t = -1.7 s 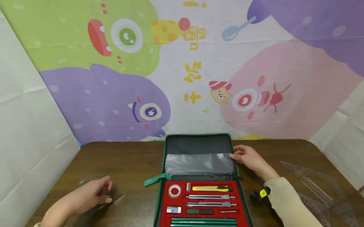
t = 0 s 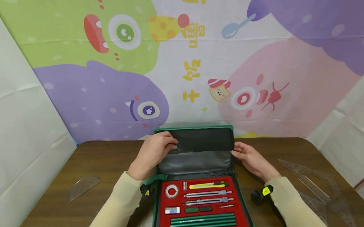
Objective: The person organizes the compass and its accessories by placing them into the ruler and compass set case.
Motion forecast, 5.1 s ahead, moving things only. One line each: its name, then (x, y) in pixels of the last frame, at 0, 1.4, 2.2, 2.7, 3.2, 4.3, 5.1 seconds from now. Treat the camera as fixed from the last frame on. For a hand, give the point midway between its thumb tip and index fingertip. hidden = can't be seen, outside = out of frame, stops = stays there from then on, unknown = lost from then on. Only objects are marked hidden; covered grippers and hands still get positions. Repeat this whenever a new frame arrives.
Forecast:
small clear triangle ruler: (175, 149) hidden (176, 166) (176, 166) (176, 166) (176, 166) hidden
clear semicircular protractor: (84, 187) (84, 187) (87, 184) (89, 182) hidden (179, 150) hidden
left hand: (176, 143) (178, 157) (132, 151) (90, 179) unknown

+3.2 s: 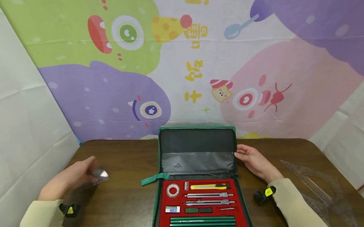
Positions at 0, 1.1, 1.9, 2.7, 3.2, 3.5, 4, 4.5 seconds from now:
large clear set square: (314, 207) (314, 207) (314, 207) (314, 207) (314, 207) (314, 207) (291, 200) (284, 185)
right hand: (227, 149) (227, 150) (227, 150) (227, 150) (252, 153) (269, 178) (271, 188) (257, 165)

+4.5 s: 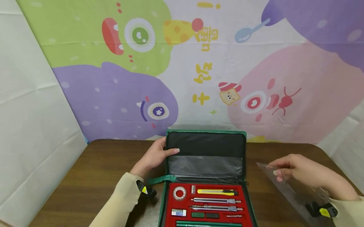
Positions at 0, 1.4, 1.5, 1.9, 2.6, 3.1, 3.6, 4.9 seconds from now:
large clear set square: (293, 189) (220, 146) (215, 146) (205, 154) (209, 153) (209, 154) (209, 159) (209, 161)
right hand: (265, 169) (200, 133) (198, 135) (198, 141) (222, 146) (220, 147) (217, 153) (270, 146)

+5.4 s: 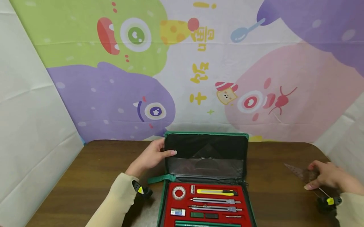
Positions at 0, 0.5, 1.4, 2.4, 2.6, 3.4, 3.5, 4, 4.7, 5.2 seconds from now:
large clear set square with protractor cutout: hidden hidden (229, 121) (201, 153) (198, 159) (199, 163) (199, 162) (204, 160) (204, 161) (205, 162)

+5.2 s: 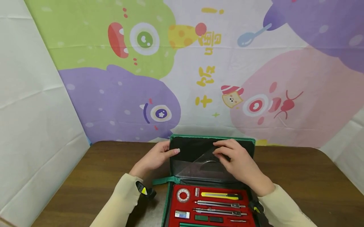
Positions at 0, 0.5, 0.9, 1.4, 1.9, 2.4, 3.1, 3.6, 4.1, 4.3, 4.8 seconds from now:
green zippered compass set case: (210, 185) (211, 184) (210, 183) (211, 185) (212, 195) (211, 201) stops
left hand: (179, 149) (179, 148) (172, 150) (175, 158) (171, 185) (170, 207) (177, 214) (181, 215) (187, 214) stops
right hand: (213, 152) (244, 142) (246, 147) (248, 158) (254, 195) (251, 207) (245, 180) (246, 176) (247, 179) (249, 181) (251, 187)

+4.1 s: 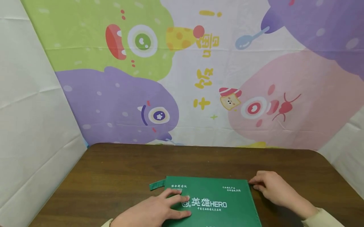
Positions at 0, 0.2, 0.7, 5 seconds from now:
right hand: (246, 183) (248, 185) (249, 191) (213, 226)

